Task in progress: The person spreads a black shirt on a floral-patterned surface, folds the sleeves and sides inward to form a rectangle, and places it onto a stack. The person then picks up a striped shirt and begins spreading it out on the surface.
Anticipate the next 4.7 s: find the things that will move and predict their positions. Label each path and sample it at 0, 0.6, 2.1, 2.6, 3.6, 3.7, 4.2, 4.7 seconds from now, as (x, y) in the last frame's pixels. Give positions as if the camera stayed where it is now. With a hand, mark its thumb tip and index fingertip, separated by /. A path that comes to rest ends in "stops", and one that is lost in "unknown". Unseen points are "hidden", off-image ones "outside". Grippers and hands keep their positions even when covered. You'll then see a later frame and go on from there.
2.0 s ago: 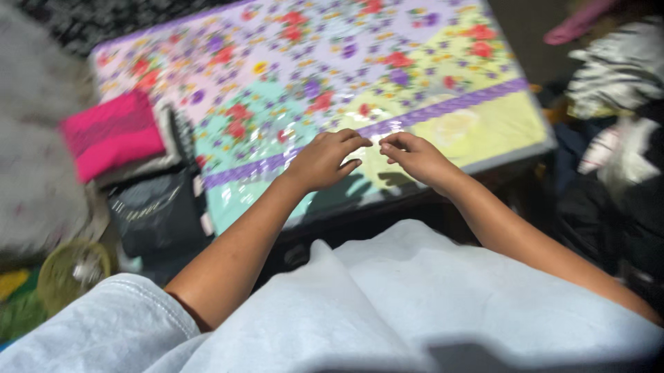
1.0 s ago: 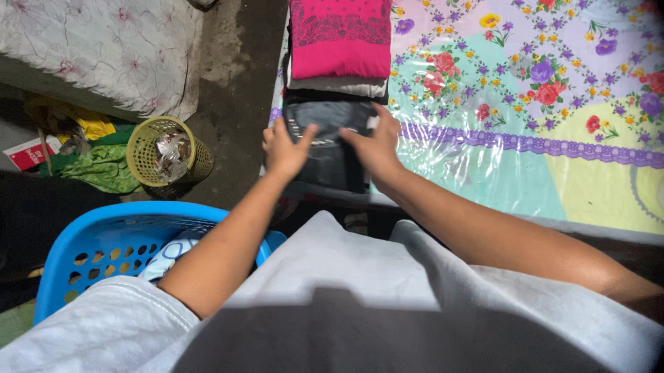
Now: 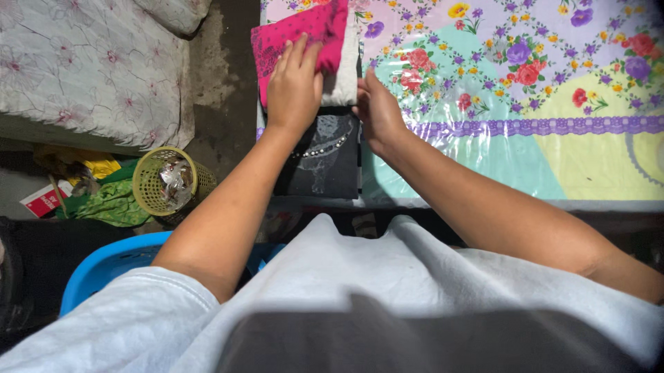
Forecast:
folded pink shirt: (299, 50) (274, 42) (289, 49) (303, 51) (303, 51) (303, 51) (270, 44) (273, 49)
folded white garment: (342, 67) (314, 43) (329, 62) (348, 70) (348, 70) (348, 70) (348, 70) (315, 50)
folded plain black garment: hidden (330, 67) (353, 81) (353, 81) (353, 81) (353, 81) (353, 81) (325, 79)
left hand: (322, 77)/(317, 46) (294, 86)/(278, 43) (312, 97)/(297, 49) (356, 162)/(305, 111) (338, 99)/(315, 53) (329, 82)/(308, 28) (285, 50)/(268, 33) (293, 83)/(285, 38)
right hand: (371, 70)/(350, 82) (339, 86)/(345, 82) (382, 103)/(375, 94) (385, 123)/(365, 134) (383, 119)/(371, 126) (389, 117)/(376, 123) (357, 88)/(345, 93) (333, 92)/(341, 71)

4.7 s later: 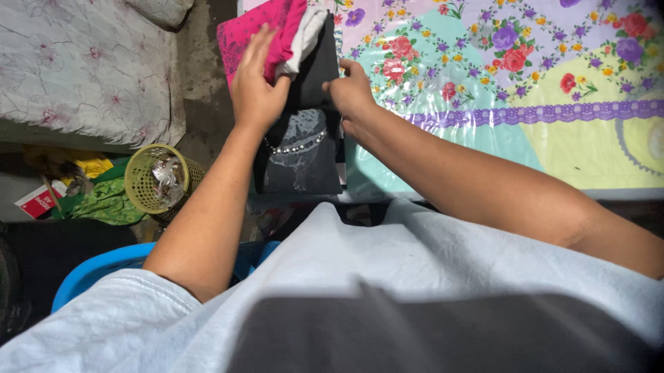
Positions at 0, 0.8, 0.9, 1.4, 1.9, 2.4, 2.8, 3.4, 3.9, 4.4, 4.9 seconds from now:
folded pink shirt: (259, 39) (245, 29) (244, 25) (247, 24) (281, 62) (365, 148) stops
folded white garment: (305, 39) (282, 28) (273, 26) (280, 25) (333, 62) (398, 107) (450, 143) stops
folded plain black garment: (317, 70) (301, 37) (293, 33) (301, 32) (346, 64) (406, 107) (460, 146) stops
folded blue-and-white patterned garment: (339, 47) (327, 61) (325, 61) (327, 51) (369, 82) (420, 118) (461, 148) stops
left hand: (284, 77)/(275, 28) (280, 66)/(241, 26) (278, 63)/(236, 24) (287, 73)/(247, 28) (314, 105)/(307, 70) (346, 65)/(317, 33) (592, 120)/(594, 105) outside outside outside outside
right hand: (327, 85)/(335, 62) (313, 79)/(346, 66) (318, 81)/(344, 82) (323, 86)/(325, 77) (313, 92)/(308, 54) (419, 102)/(409, 94) (634, 134)/(615, 120) unknown

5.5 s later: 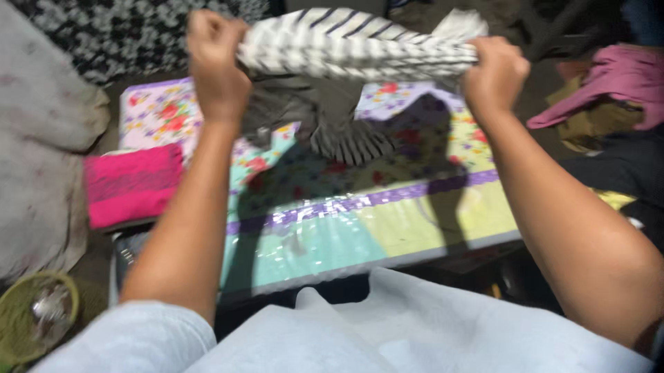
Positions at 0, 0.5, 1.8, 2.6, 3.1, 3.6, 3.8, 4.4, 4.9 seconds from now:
white shirt with dark stripes: (353, 57) (322, 142) (335, 187) (330, 170) (311, 179) (304, 184) (303, 187) (285, 212) (299, 198)
left hand: (238, 58)/(246, 43) (302, 220)/(310, 207) (327, 149)/(339, 130) (344, 184)/(347, 178) (337, 188)/(349, 193) (302, 173)/(296, 167) (305, 179)/(296, 169) (212, 222)/(215, 215) (223, 197)/(224, 196)
right hand: (481, 70)/(472, 53) (342, 222)/(334, 196) (434, 154)/(443, 150) (426, 151)/(437, 142) (362, 151)/(365, 147) (316, 182)/(322, 182) (313, 180)/(320, 181) (361, 192)/(361, 197) (388, 152)/(388, 155)

